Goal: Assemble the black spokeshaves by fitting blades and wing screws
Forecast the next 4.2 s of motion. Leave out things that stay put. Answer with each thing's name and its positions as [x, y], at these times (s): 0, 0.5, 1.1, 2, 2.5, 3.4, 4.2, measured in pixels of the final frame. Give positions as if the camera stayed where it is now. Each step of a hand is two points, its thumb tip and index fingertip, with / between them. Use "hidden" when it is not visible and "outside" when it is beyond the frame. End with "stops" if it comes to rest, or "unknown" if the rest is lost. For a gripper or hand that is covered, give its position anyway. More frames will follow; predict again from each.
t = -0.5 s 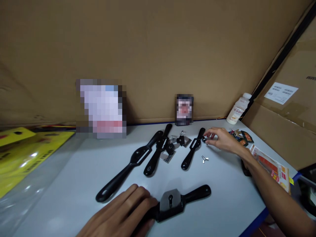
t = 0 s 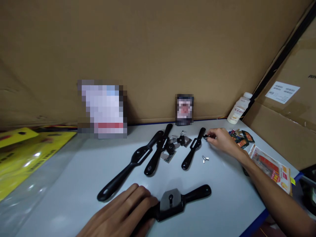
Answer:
black cap plate with wing screw: [206, 138] [194, 145] [117, 193] [125, 191] [139, 190] [184, 175] [170, 195]
right hand: [208, 139]/[205, 140] [195, 141]/[195, 143] [129, 178]/[140, 175] [141, 182]/[143, 182] [147, 185]/[143, 188] [183, 168]/[184, 169] [175, 185]/[176, 187]

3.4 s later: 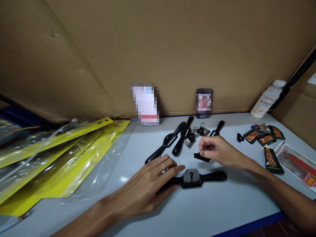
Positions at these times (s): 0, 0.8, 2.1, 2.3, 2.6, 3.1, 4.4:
black cap plate with wing screw: [202, 157] [194, 167] [189, 176] [191, 176] [191, 175] [189, 177] [191, 174]
left hand: [175, 179]/[186, 170] [173, 179]/[188, 177] [172, 178]/[189, 177] [172, 178]/[189, 176] stops
right hand: [201, 153]/[203, 154] [195, 164]/[196, 166] [191, 170]/[187, 174] [190, 169]/[188, 174] [192, 175]/[184, 169] [189, 168]/[192, 173] [190, 174]/[187, 169]

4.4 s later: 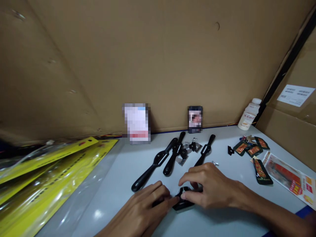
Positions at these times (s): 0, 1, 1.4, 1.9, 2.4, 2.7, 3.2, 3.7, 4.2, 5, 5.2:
left hand: [163, 205]/[184, 199] [163, 204]/[185, 199] [164, 205]/[184, 200] [165, 204]/[184, 201] [165, 204]/[184, 199] [164, 205]/[183, 200] [167, 206]/[183, 197] [167, 204]/[181, 192] [168, 205]/[185, 189] [169, 203]/[185, 189] [169, 203]/[184, 192]
right hand: [182, 196]/[179, 191] [180, 200]/[184, 202] [182, 193]/[184, 198] [181, 189]/[178, 195] [181, 187]/[193, 200] [181, 184]/[185, 196] [179, 192]/[173, 199] [190, 190]/[189, 192] [204, 191]/[190, 195] [200, 191]/[188, 192] [201, 191]/[191, 192]

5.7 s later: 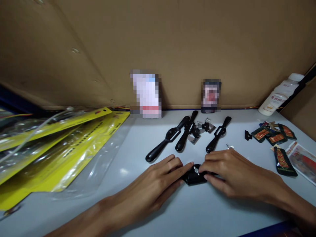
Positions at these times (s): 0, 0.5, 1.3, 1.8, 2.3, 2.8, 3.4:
black spokeshave body: [196, 178] [195, 178] [195, 179] [194, 178] [192, 177] [191, 178] [190, 180]
left hand: [181, 178]/[198, 166] [181, 178]/[199, 167] [181, 177]/[197, 167] [181, 178]/[192, 173] [180, 178]/[187, 180] [181, 178]/[188, 181] [179, 177]/[184, 181]
right hand: [207, 175]/[205, 182] [205, 174]/[185, 173] [208, 173]/[190, 173] [203, 172]/[201, 173] [197, 169]/[203, 173] [193, 171]/[200, 175] [195, 171]/[197, 178]

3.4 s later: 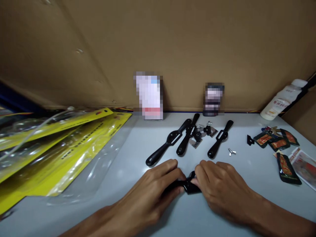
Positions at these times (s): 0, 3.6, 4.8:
left hand: [180, 183]/[185, 187] [181, 183]/[189, 184] [180, 184]/[190, 183]

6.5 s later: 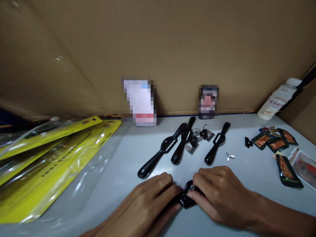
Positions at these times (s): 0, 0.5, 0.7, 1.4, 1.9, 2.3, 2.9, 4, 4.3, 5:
right hand: [189, 190]/[194, 194] [191, 189]/[196, 198] [192, 189]/[196, 198] [195, 203]/[190, 183] [194, 202]/[190, 186] [194, 204]/[189, 187] [193, 203]/[191, 188] [193, 205]/[190, 190] [193, 205]/[188, 185] [193, 204]/[189, 186]

